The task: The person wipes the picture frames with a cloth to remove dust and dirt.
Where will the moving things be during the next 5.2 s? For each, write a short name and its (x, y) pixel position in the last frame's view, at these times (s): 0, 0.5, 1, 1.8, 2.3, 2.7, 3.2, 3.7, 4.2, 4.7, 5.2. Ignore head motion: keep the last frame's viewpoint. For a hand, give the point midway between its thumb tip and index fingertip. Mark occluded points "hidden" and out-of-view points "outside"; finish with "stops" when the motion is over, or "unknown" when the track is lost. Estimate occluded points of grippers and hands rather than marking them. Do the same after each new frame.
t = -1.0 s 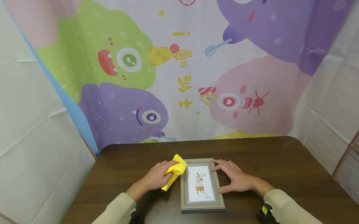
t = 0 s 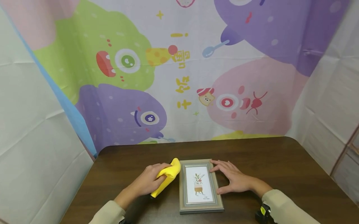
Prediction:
yellow cloth with black trim: (169, 174) (169, 185) (172, 195) (179, 201) (180, 203) (181, 203) (181, 203) (181, 203) (186, 204) (193, 204) (201, 204)
left hand: (168, 169) (168, 177) (171, 188) (180, 206) (185, 213) (185, 214) (185, 212) (186, 210) (192, 211) (202, 212) (214, 216)

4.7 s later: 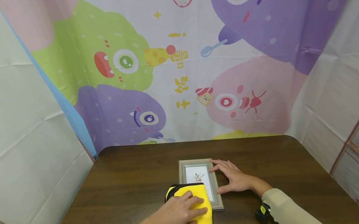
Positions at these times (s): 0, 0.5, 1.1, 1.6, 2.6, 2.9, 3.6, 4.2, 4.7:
yellow cloth with black trim: (192, 203) (201, 204) (203, 204) (201, 204) (188, 204) (184, 204) (186, 204) (191, 204) (198, 202)
left hand: (202, 212) (214, 216) (218, 215) (215, 215) (197, 215) (192, 215) (195, 216) (202, 213) (211, 215)

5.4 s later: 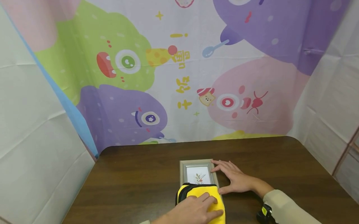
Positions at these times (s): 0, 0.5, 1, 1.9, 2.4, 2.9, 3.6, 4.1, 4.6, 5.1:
yellow cloth with black trim: (202, 203) (197, 203) (189, 204) (182, 204) (184, 205) (185, 206) (187, 207) (192, 208) (201, 208) (204, 208)
left hand: (217, 216) (210, 214) (199, 215) (191, 215) (188, 204) (188, 204) (189, 205) (195, 204) (205, 203) (207, 203)

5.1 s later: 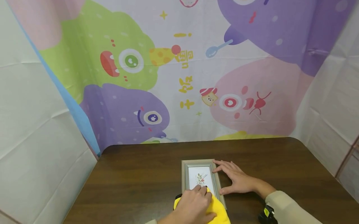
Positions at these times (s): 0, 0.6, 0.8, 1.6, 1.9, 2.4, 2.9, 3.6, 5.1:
yellow cloth with black trim: (205, 208) (205, 208) (203, 208) (193, 207) (191, 207) (194, 208) (203, 208) (209, 208) (195, 207)
left hand: (209, 203) (208, 203) (205, 203) (194, 203) (192, 203) (195, 203) (207, 202) (213, 202) (192, 198)

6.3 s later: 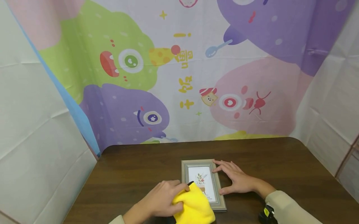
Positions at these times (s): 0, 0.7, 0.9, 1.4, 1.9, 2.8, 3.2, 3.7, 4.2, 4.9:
yellow cloth with black trim: (193, 204) (186, 180) (186, 174) (188, 158) (187, 151) (195, 150) (196, 150) (195, 150) (195, 150) (192, 148)
left hand: (183, 192) (175, 168) (176, 161) (178, 147) (180, 140) (190, 141) (190, 143) (190, 142) (189, 142) (183, 143)

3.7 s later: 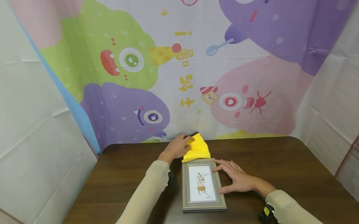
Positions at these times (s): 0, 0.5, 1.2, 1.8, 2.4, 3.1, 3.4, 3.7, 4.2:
left hand: (190, 141) (190, 141) (184, 142) (174, 149) (175, 163) (184, 184) (186, 186) (186, 189) (186, 191)
right hand: (212, 177) (212, 176) (214, 172) (214, 163) (209, 156) (200, 153) (195, 152) (191, 152) (190, 154)

